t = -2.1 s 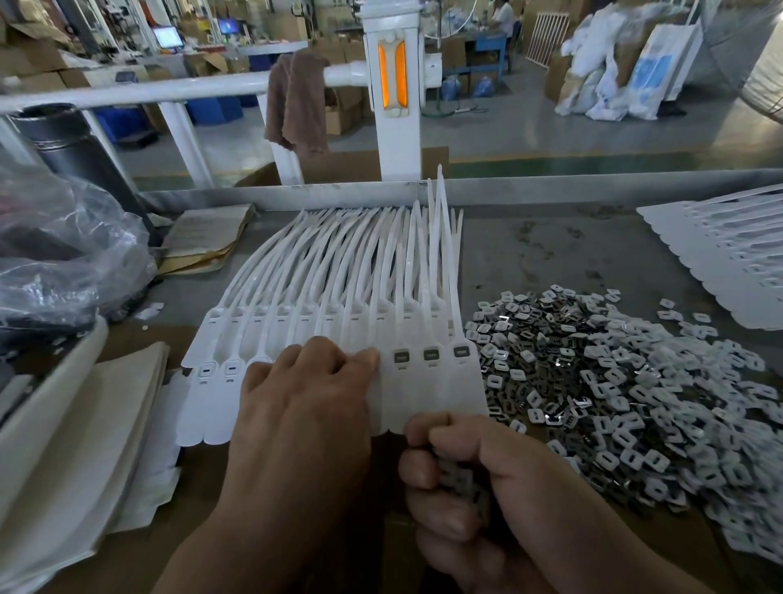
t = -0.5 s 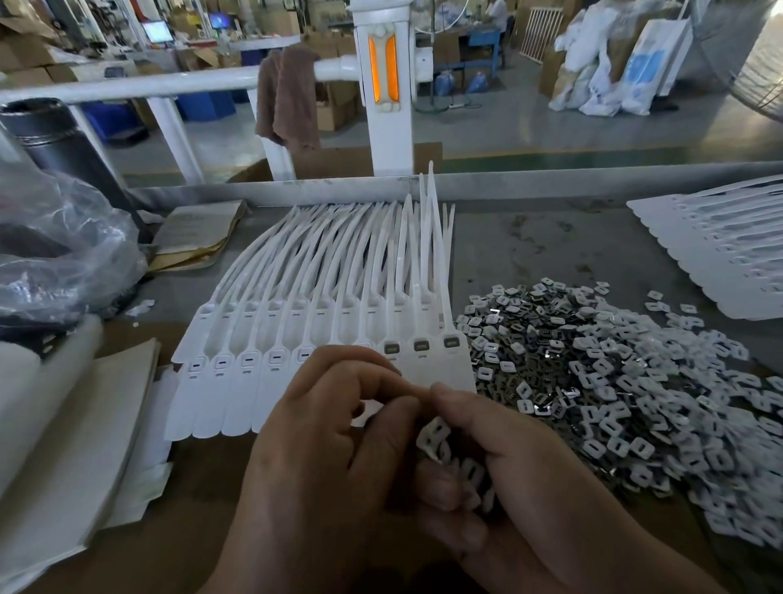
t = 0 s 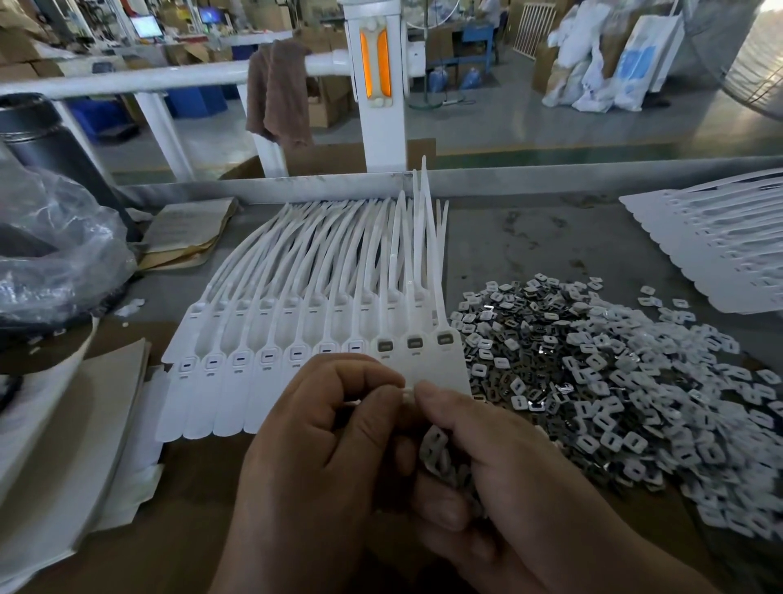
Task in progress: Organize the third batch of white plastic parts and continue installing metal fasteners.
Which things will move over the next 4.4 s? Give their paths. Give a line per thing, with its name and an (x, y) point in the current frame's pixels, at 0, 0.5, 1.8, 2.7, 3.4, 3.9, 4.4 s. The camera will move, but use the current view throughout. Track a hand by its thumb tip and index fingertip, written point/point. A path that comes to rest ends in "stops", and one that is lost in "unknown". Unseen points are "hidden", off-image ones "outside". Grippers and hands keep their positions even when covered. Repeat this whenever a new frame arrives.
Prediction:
handful of small white square fasteners: hidden (450, 455) (435, 476) (435, 475) (448, 466) (469, 442) (462, 435)
small white square fastener: (406, 392) (405, 399) (386, 344) hidden hidden (386, 344) (386, 344)
left hand: (404, 369)/(410, 369) (424, 410)/(418, 392) (384, 346)/(378, 343) (385, 344)/(379, 356) (384, 375)/(388, 358) (370, 371)/(372, 339) (455, 436)/(442, 410)

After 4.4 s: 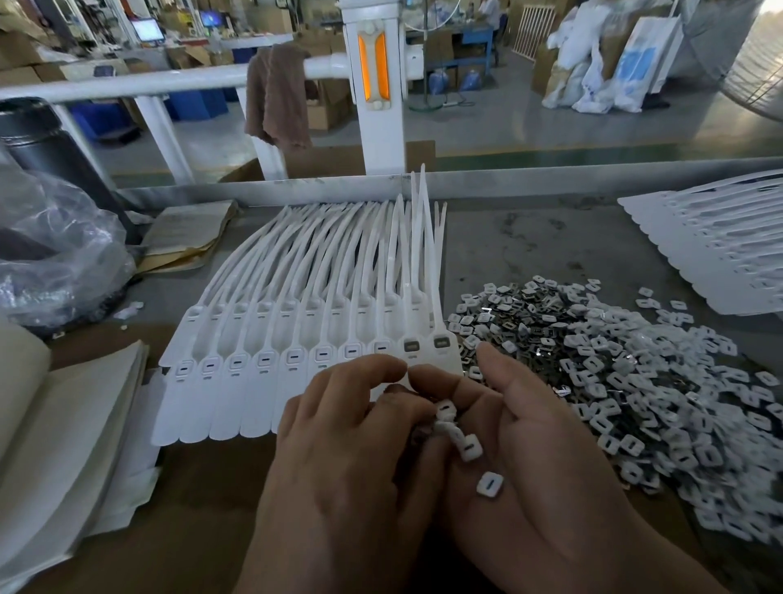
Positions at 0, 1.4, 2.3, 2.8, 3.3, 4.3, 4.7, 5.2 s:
handful of small white square fasteners: (458, 438) (458, 451) (447, 468) (445, 473) (448, 470) (450, 467) (453, 462) (467, 477)
small white square fastener: hidden (406, 398) (381, 334) (415, 342) stops
left hand: (450, 440)/(439, 414) (430, 414)/(419, 397) (385, 343)/(384, 335) (411, 343)/(408, 334) (392, 354)/(395, 337) (396, 390)/(396, 363) (402, 377)/(407, 357) (460, 445)/(465, 417)
right hand: (481, 338)/(409, 365) (424, 397)/(422, 443) (410, 408)/(390, 444) (407, 421)/(380, 453) (408, 412)/(383, 447) (402, 410)/(381, 443) (418, 403)/(389, 436) (397, 439)/(394, 430)

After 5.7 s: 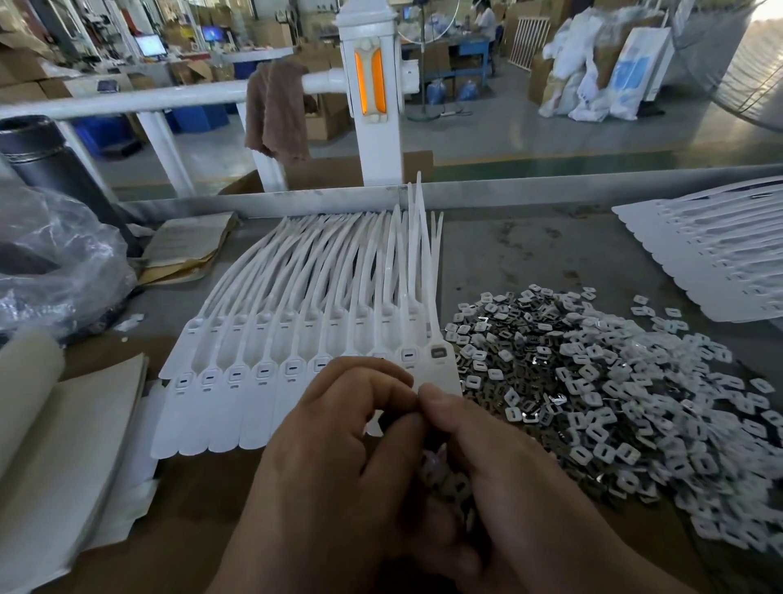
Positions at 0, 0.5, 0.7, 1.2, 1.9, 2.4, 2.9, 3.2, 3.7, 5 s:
handful of small white square fasteners: (447, 480) (451, 459) (462, 455) (464, 452) (465, 496) (466, 497) (464, 495) (466, 498) (469, 492) hidden
small white square fastener: hidden (418, 393) (416, 400) (404, 367) (441, 351) hidden hidden hidden hidden hidden
left hand: (435, 406)/(427, 417) (444, 421)/(432, 378) (438, 415)/(432, 387) (412, 375)/(404, 367) (437, 353)/(434, 344) (442, 356)/(423, 353) (436, 353)/(434, 348) (434, 352)/(430, 353) (448, 370)/(445, 365) (388, 449)/(399, 413)
right hand: (418, 374)/(382, 423) (418, 379)/(404, 430) (429, 387)/(418, 432) (425, 395)/(406, 433) (422, 418)/(403, 462) (421, 417)/(403, 463) (422, 421)/(403, 462) (423, 423)/(398, 461) (424, 420)/(399, 455) (434, 349)/(461, 360)

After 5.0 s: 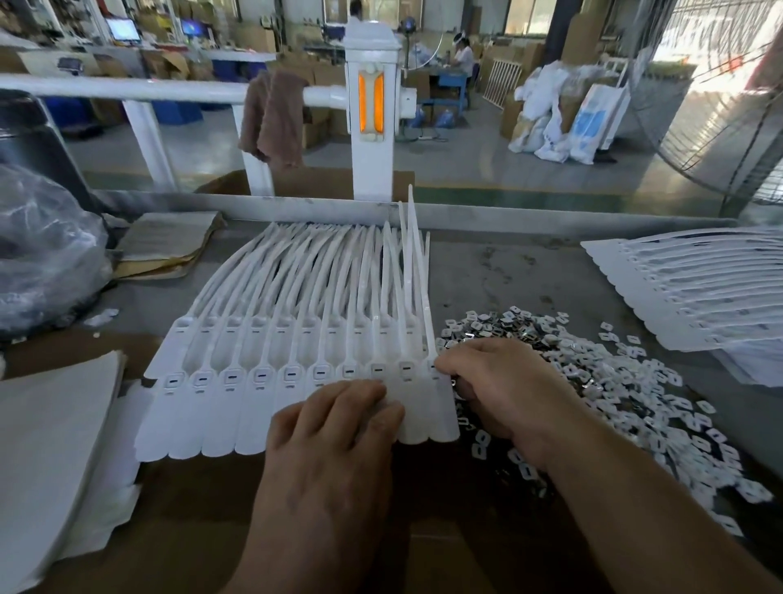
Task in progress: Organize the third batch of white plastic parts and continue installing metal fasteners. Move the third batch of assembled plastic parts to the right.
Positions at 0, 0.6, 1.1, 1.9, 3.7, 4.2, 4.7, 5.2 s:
left hand: (388, 454)/(395, 421) (390, 451)/(400, 419) (426, 461)/(434, 444) (466, 524)/(434, 538) unknown
right hand: (433, 361)/(456, 372) (432, 364)/(455, 386) (539, 312)/(550, 323) (556, 324)/(542, 323) unknown

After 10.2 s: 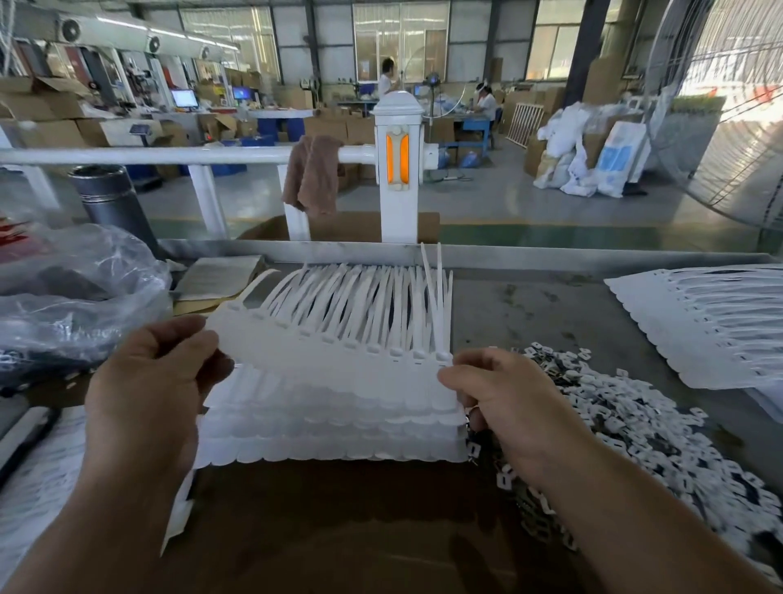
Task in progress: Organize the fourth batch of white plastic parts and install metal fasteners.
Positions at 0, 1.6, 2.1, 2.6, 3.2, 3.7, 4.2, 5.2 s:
white plastic seal tie strip: (340, 343) (340, 396) stops
left hand: (207, 333)/(206, 318) (297, 445)/(321, 450) unknown
right hand: (436, 369)/(444, 359) (487, 424)/(489, 425) (563, 408)/(580, 382) unknown

